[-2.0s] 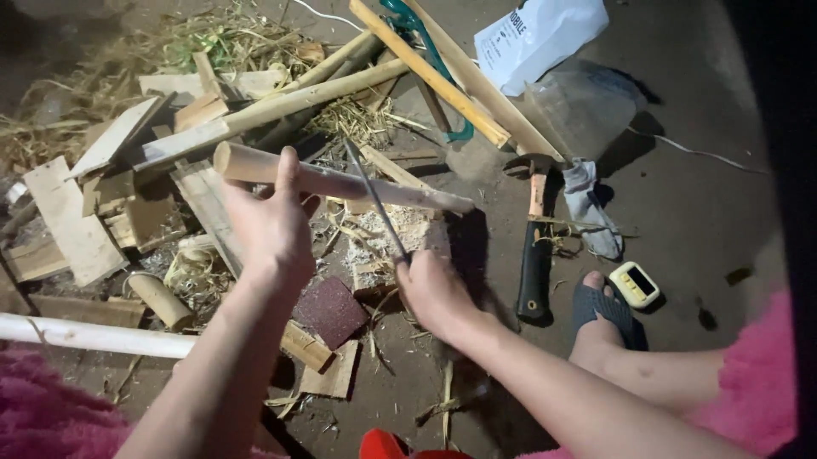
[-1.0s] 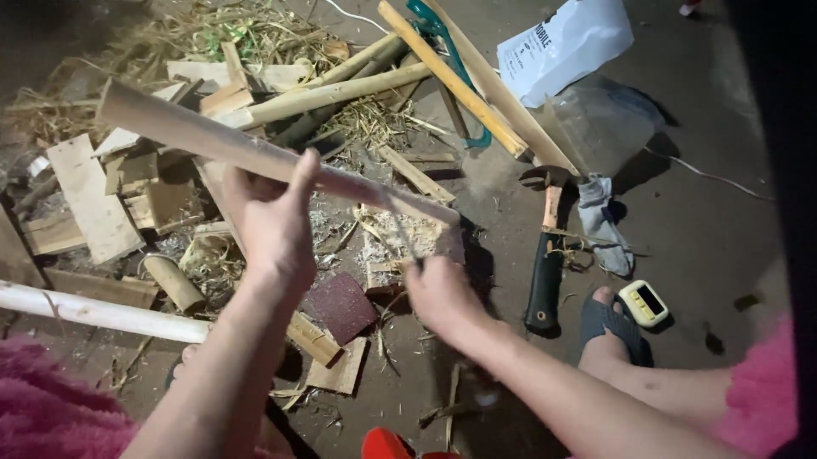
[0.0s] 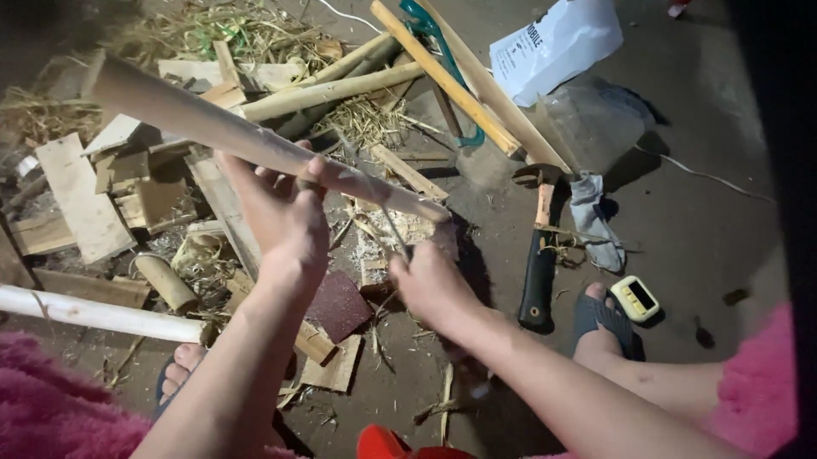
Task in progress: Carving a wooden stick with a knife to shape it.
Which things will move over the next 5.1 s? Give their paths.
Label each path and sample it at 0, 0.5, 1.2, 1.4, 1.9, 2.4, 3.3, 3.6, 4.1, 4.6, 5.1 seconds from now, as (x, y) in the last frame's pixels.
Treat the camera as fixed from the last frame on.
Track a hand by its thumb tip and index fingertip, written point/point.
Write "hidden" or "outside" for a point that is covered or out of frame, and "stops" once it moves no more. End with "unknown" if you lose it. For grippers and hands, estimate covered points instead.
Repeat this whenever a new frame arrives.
pale peeled wooden stick: (274, 152) (267, 157) (267, 151) (270, 168) (279, 168) (274, 173) (334, 58) (292, 224) (299, 240) (282, 235) (278, 238)
long-handled curved knife: (405, 255) (403, 255) (396, 254) (401, 253) (502, 257) (492, 270) (477, 247) (477, 234) (461, 231) (425, 253) (420, 257)
left hand: (310, 152)/(222, 127) (302, 151)/(216, 125) (316, 155)/(246, 128) (296, 157)/(222, 148) (266, 134)/(227, 149) (275, 139)/(243, 156) (366, 101)/(353, 13) (367, 216)/(353, 193) (401, 174)/(397, 194) (358, 147)/(358, 199) (356, 149)/(361, 196)
right hand: (390, 270)/(400, 285) (391, 272)/(400, 287) (380, 263)/(391, 280) (381, 266)/(399, 281) (494, 260)/(506, 270) (479, 267)/(496, 260) (468, 213)/(450, 232) (463, 169)/(431, 192) (443, 175)/(434, 199) (402, 203)/(396, 233) (403, 211)/(388, 200)

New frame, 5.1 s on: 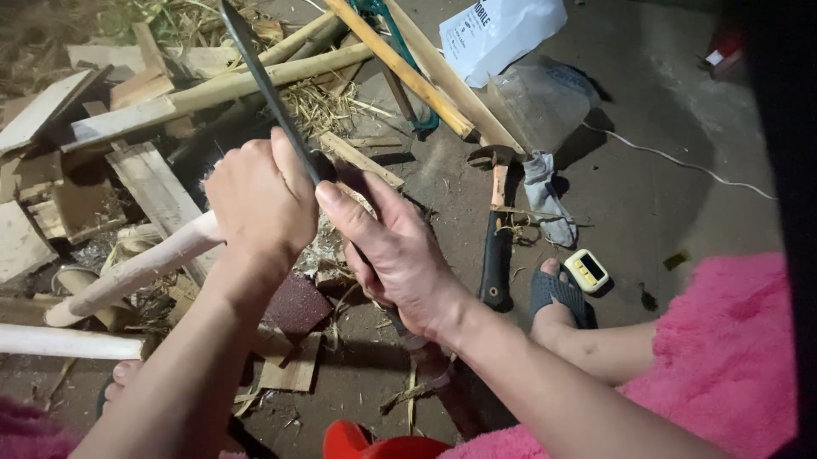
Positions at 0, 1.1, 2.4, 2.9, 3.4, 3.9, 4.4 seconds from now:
pale peeled wooden stick: (202, 232) (198, 219) (209, 230) (221, 235) (200, 226) (197, 226) (201, 232)
long-handled curved knife: (357, 242) (348, 241) (373, 221) (376, 222) (355, 244) stops
left hand: (283, 129)/(296, 181) (297, 118)/(290, 159) (294, 136)/(305, 179) (320, 144)/(324, 186) (274, 123)/(277, 167) (269, 121)/(280, 171) (276, 134)/(292, 181)
right hand: (331, 193)/(321, 183) (318, 192)/(300, 134) (348, 175)/(336, 175) (360, 182)/(341, 180) (327, 200)/(304, 163) (321, 200)/(300, 154) (326, 196)/(308, 174)

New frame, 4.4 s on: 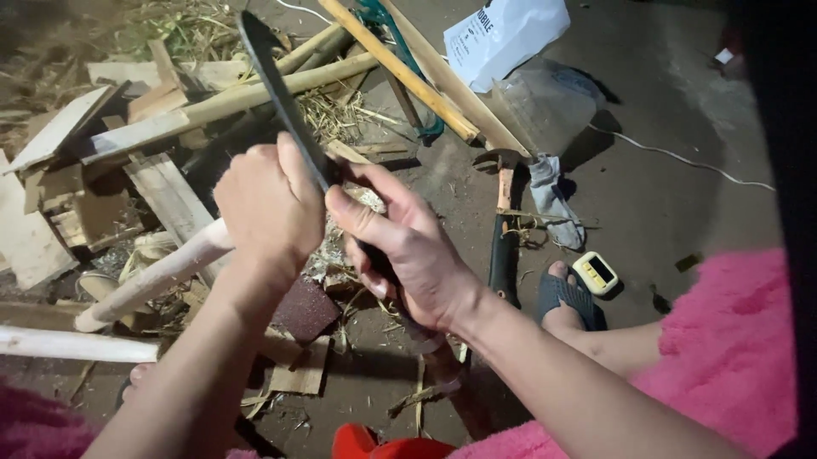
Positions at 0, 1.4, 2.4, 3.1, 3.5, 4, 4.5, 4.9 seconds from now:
pale peeled wooden stick: (217, 237) (232, 237) (238, 248) (217, 242) (178, 235) (193, 231) (183, 234) (182, 237)
long-handled curved knife: (366, 246) (377, 254) (386, 241) (392, 236) (414, 219) (339, 250) stops
left hand: (289, 142)/(304, 187) (309, 140)/(309, 192) (320, 156)/(326, 194) (279, 130)/(332, 153) (160, 100)/(244, 157) (233, 102)/(276, 151) (229, 102)/(257, 150) (226, 110)/(256, 154)
right hand: (338, 202)/(320, 180) (356, 224)/(340, 193) (367, 207)/(358, 201) (372, 191)/(351, 159) (396, 162)/(383, 185) (308, 210)/(296, 132) (293, 215)/(293, 143) (293, 206)/(271, 146)

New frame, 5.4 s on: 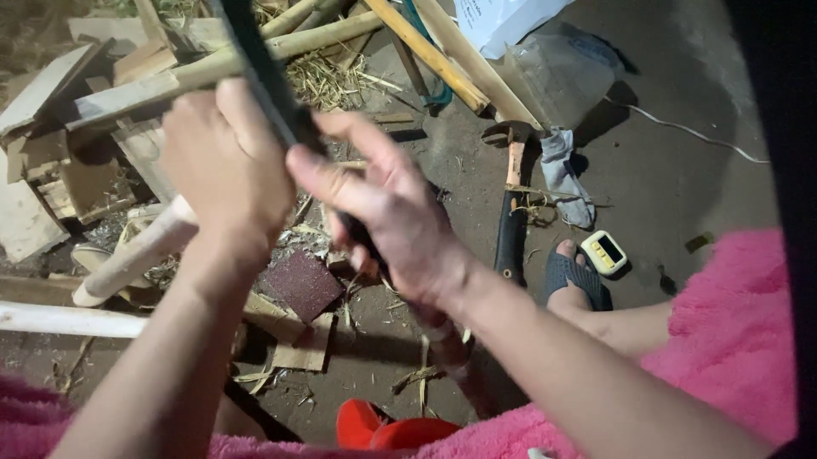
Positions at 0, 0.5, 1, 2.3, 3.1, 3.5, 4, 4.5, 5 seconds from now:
pale peeled wooden stick: (183, 213) (191, 217) (196, 220) (194, 216) (178, 216) (178, 205) (149, 176) (140, 178) (148, 199)
long-handled curved knife: (347, 214) (355, 214) (365, 205) (364, 209) (378, 202) (337, 221) (357, 214) (352, 217) (345, 212)
left hand: (238, 70)/(279, 134) (242, 86)/(274, 146) (264, 95)/(290, 155) (258, 102)/(284, 145) (219, 82)/(275, 136) (230, 68)/(260, 134) (236, 63)/(253, 122) (248, 69)/(253, 138) (282, 54)/(258, 135)
right hand: (307, 164)/(292, 137) (317, 164)/(295, 135) (329, 166)/(310, 142) (329, 166)/(305, 142) (344, 153)/(322, 156) (302, 180)/(284, 94) (321, 166)/(296, 135) (313, 173)/(288, 132) (297, 173)/(301, 70)

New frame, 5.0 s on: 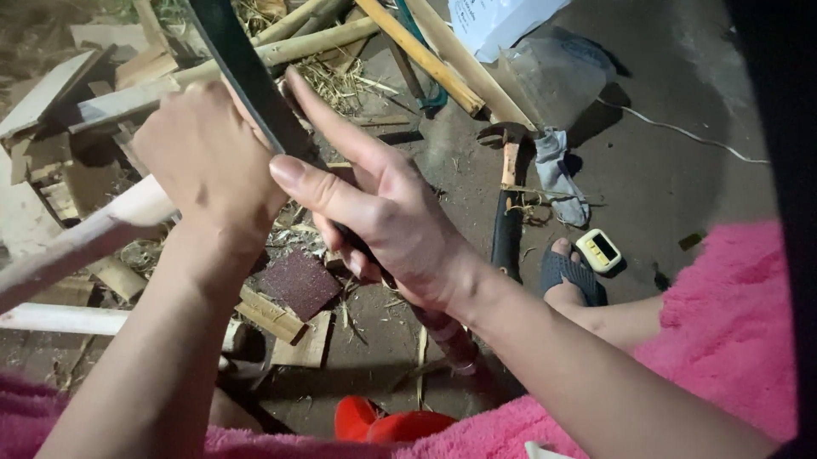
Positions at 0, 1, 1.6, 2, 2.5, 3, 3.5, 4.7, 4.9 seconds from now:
pale peeled wooden stick: (143, 204) (153, 232) (164, 233) (189, 221) (207, 193) (189, 179) (191, 189) (139, 184) (132, 185)
long-handled curved knife: (337, 214) (338, 205) (340, 204) (350, 195) (360, 188) (325, 212) (320, 214) (340, 204) (349, 191)
left hand: (275, 60)/(253, 140) (281, 81)/(272, 116) (283, 92)/(281, 130) (250, 51)/(271, 111) (246, 58)/(295, 119) (246, 72)/(253, 107) (231, 52)/(262, 107) (148, 1)/(181, 46) (167, 4)/(248, 85)
right hand: (288, 176)/(293, 75) (286, 172)/(296, 66) (285, 168)/(311, 72) (307, 157)/(296, 75) (322, 147)/(302, 82) (259, 189)/(281, 72) (257, 193)/(280, 74) (293, 156)/(242, 67) (305, 147)/(262, 70)

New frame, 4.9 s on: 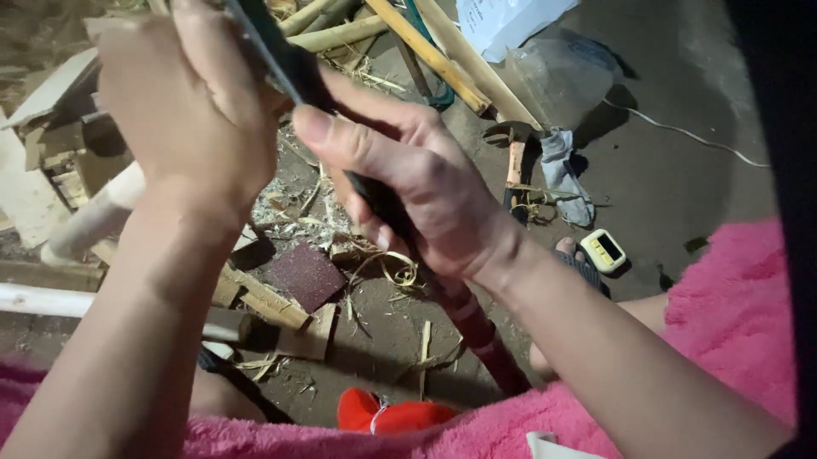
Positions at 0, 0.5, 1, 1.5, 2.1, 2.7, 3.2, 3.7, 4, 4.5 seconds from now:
pale peeled wooden stick: (147, 172) (153, 164) (153, 169) (161, 167) (152, 162) (194, 152) (180, 152) (156, 168) (151, 178) (156, 181)
long-handled curved knife: (360, 179) (360, 178) (355, 178) (354, 181) (353, 179) (345, 181) (331, 193) (327, 183) (338, 177) (335, 177)
left hand: outside/(260, 77) outside/(280, 81) (203, 10)/(264, 96) (209, 22)/(235, 75) (211, 3)/(266, 75) (190, 6)/(258, 86) (171, 17)/(224, 74) outside/(228, 64) (228, 26)/(246, 84) (275, 46)/(249, 86)
right hand: (320, 130)/(275, 60) (324, 127)/(281, 58) (314, 129)/(268, 71) (313, 136)/(265, 66) (313, 134)/(270, 61) (307, 129)/(260, 57) (283, 141)/(258, 50) (279, 133)/(262, 34) (285, 132)/(255, 74) (284, 133)/(264, 84)

